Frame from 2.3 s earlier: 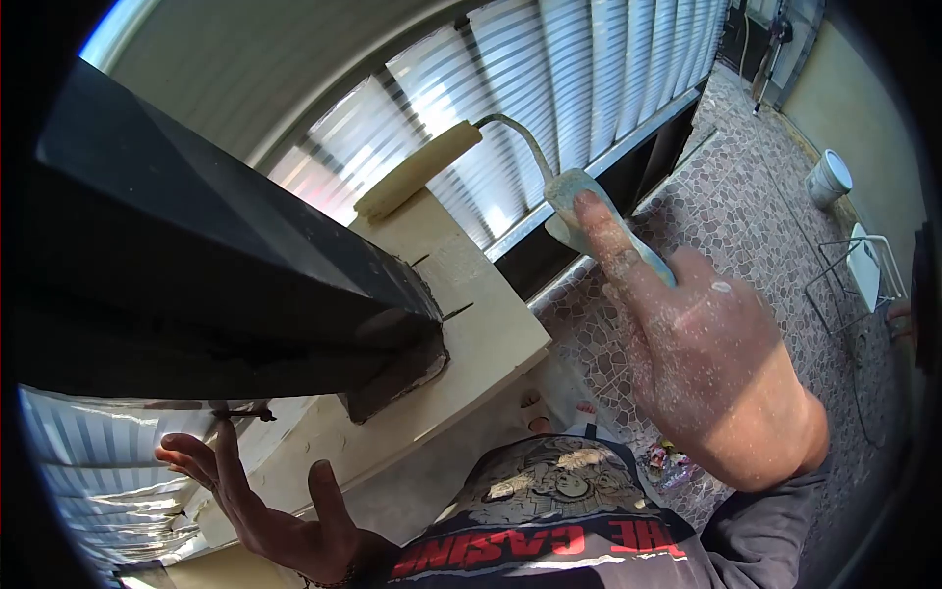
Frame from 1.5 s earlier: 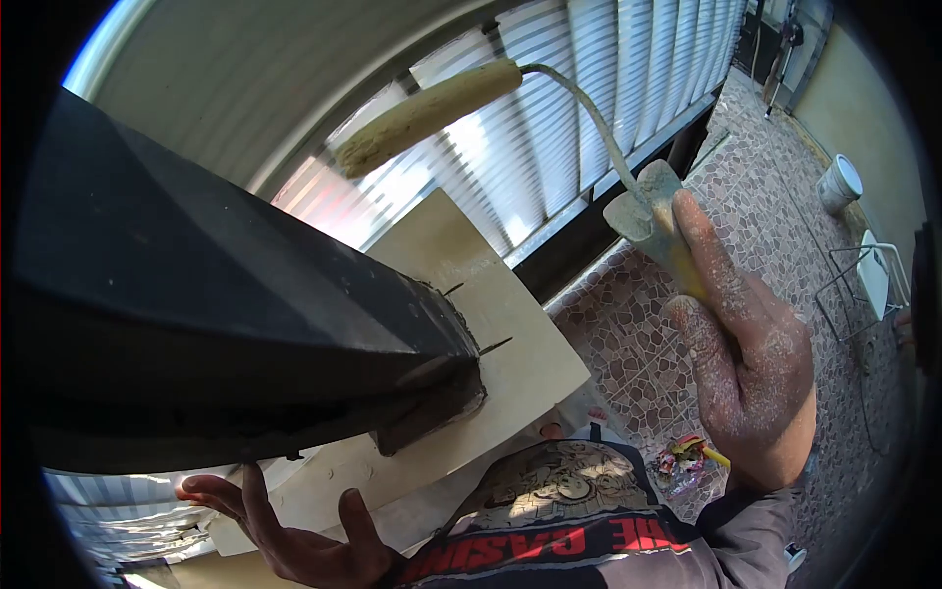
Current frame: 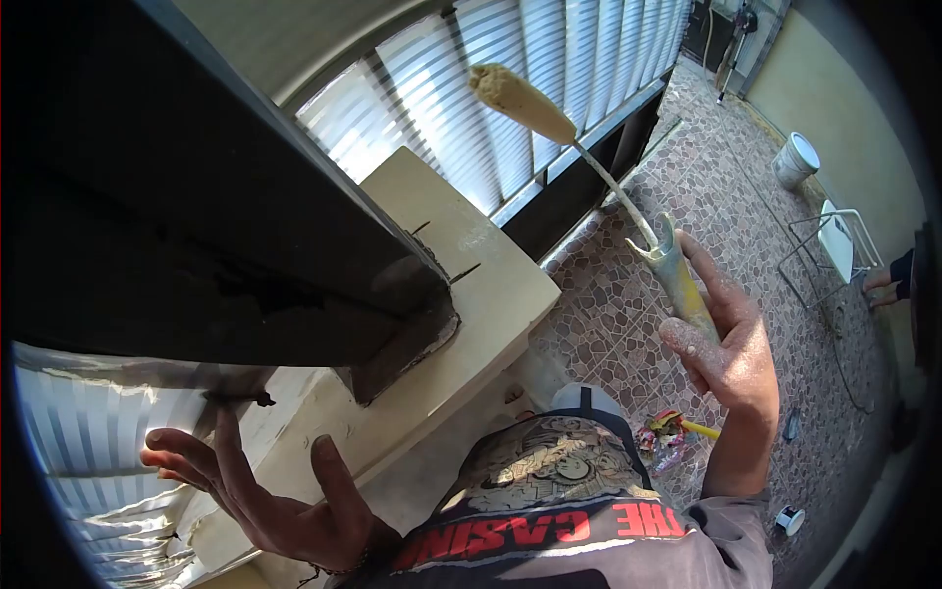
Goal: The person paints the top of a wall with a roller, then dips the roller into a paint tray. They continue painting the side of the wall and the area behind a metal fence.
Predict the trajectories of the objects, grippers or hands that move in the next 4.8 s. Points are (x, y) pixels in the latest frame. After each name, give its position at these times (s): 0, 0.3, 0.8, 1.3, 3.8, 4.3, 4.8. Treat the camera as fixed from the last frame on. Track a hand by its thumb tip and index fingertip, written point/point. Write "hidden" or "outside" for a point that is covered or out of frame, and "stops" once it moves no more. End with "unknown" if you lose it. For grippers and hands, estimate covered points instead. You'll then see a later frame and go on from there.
small paint roller: (615, 191) (581, 176) (584, 195) (527, 178) hidden (551, 216) (590, 449)
left hand: (307, 433)/(210, 404) (253, 443)/(177, 427) unknown
right hand: (664, 331)/(675, 241) (647, 286)/(619, 221) (643, 206)/(609, 182) (601, 182)/(557, 165) unknown

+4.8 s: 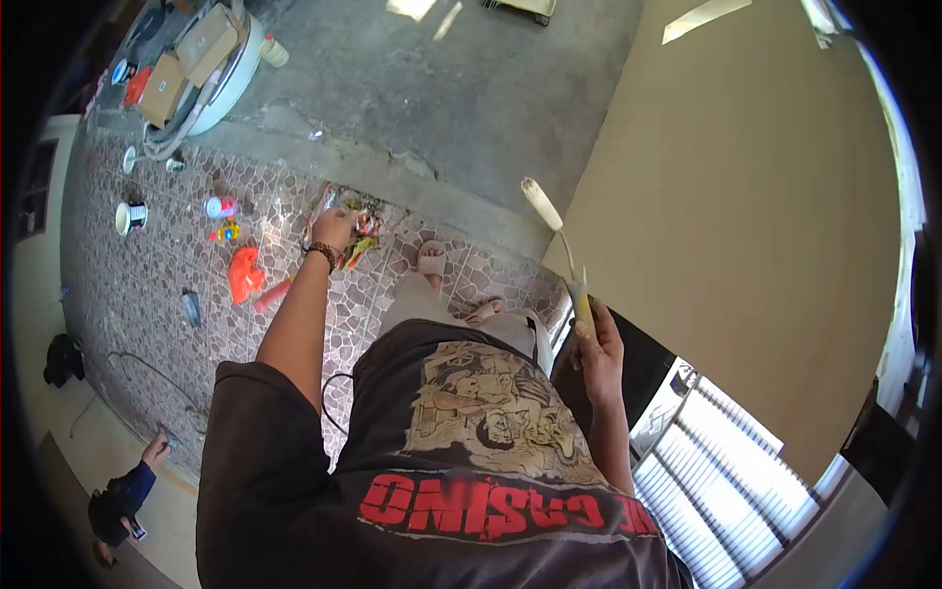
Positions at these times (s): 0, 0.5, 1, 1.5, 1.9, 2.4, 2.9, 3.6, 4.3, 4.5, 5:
small paint roller: (568, 258) (593, 45) outside outside outside outside outside outside outside outside outside
left hand: (357, 218)/(348, 224) (466, 128)/(454, 132) outside (532, 8)/(524, 14) (540, 13)/(533, 19) stops
right hand: (582, 325)/(594, 302) (588, 71)/(590, 79) outside outside outside outside outside outside outside outside outside

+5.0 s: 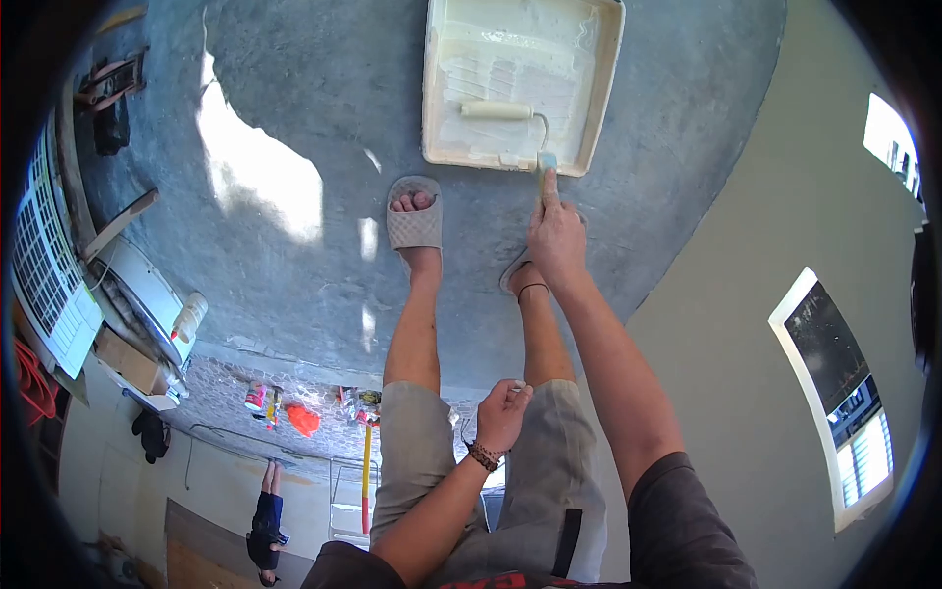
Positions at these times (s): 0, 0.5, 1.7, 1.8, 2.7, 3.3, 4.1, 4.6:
small paint roller: (536, 137) (538, 143) (545, 111) (540, 143) (577, 230) outside (461, 588) (507, 566)
left hand: (528, 389)/(522, 386) (527, 389)/(523, 386) (516, 384)/(519, 386) (515, 381)/(517, 383) (472, 420)/(464, 410) (302, 475)/(286, 469) (559, 523)/(568, 512) (539, 539)/(543, 532)
right hand: (536, 206)/(549, 172) (540, 206)/(558, 175) (547, 171)/(566, 142) (543, 200)/(560, 173) (568, 310)/(599, 276) outside outside/(447, 588) (488, 570)/(487, 568)

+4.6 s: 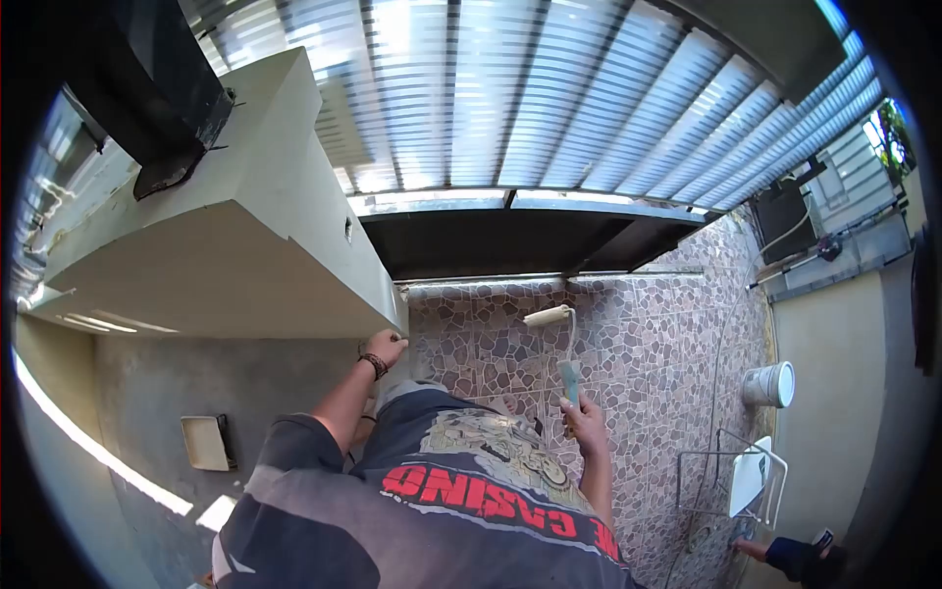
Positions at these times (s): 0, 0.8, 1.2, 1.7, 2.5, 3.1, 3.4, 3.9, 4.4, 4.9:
small paint roller: (567, 346) (505, 207) (430, 123) (399, 194) (222, 141) (206, 141) (198, 142) (209, 148) (205, 147) (202, 145)
left hand: (409, 342)/(401, 338) (602, 87)/(521, 59) (563, 72)/(489, 62) (538, 62)/(450, 34) (492, 81)/(425, 35) (484, 81)/(427, 36) (491, 83)/(421, 35) (453, 43)/(344, 39) (388, 48)/(317, 98) (282, 107)/(290, 134)
right hand: (565, 402)/(566, 402) (559, 230)/(562, 230) (514, 178)/(489, 168) (456, 207)/(446, 213) (266, 147)/(255, 155) (235, 157)/(225, 166) (243, 149)/(233, 157) (246, 149)/(236, 159) (241, 162)/(231, 170) (241, 162)/(232, 171)

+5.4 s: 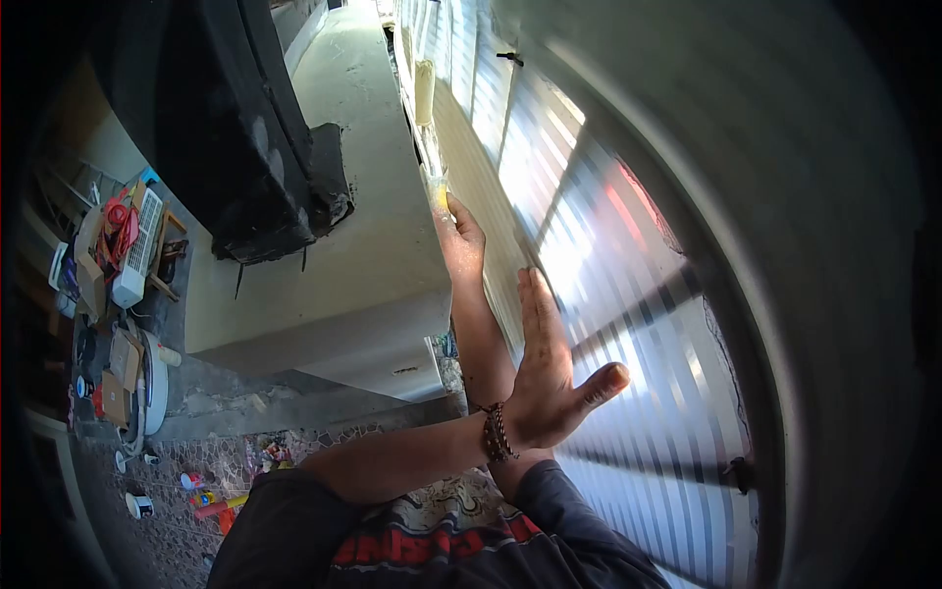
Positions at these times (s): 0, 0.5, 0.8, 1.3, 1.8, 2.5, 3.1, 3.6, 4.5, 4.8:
small paint roller: (433, 147) (416, 123) (413, 111) (410, 114) (410, 113) (416, 137) (412, 117) (412, 117) (447, 212) (426, 123)
left hand: (625, 379)/(529, 278) (626, 468)/(547, 300) (631, 469)/(539, 297) (628, 465)/(538, 293) (633, 455)/(614, 233) stops
right hand: (437, 207)/(441, 192) (427, 179)/(428, 167) (425, 165)/(424, 155) (424, 162)/(423, 152) (425, 159)/(425, 149) (435, 180)/(434, 169) (430, 174)/(428, 160) (434, 176)/(436, 161) (463, 296)/(470, 264) (441, 183)/(446, 166)

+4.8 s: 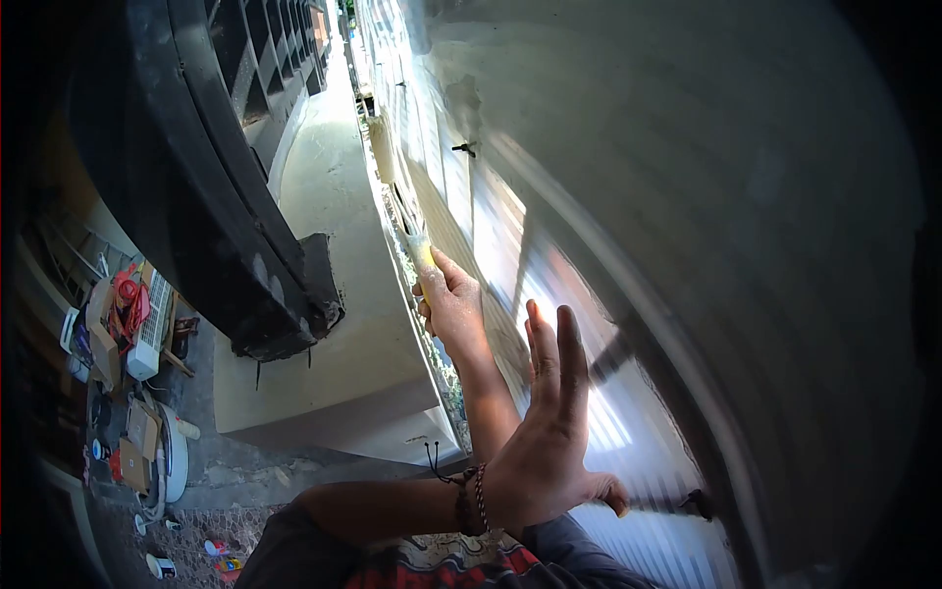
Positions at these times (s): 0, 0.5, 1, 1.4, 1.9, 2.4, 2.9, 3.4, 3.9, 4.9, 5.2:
small paint roller: (405, 214) (394, 200) (402, 246) (412, 275) (386, 199) (390, 196) (386, 193) (388, 203) (409, 272) (437, 354) (460, 402)
left hand: (623, 490)/(560, 310) (622, 491)/(561, 315) (623, 499)/(566, 316) (624, 495)/(561, 316) (622, 491)/(563, 316) (623, 487)/(556, 321) (622, 486)/(560, 321) (625, 489)/(556, 321) (615, 490)/(567, 320) (656, 584)/(612, 471) (667, 582)/(617, 493)
right hand: (425, 268)/(428, 250) (413, 249)/(414, 232) (429, 312)/(430, 291) (443, 343)/(444, 316) (410, 246)/(404, 236) (411, 241)/(408, 228) (402, 237)/(402, 223) (407, 245)/(403, 238) (440, 334)/(437, 312) (473, 438)/(468, 399) (492, 480)/(487, 444)

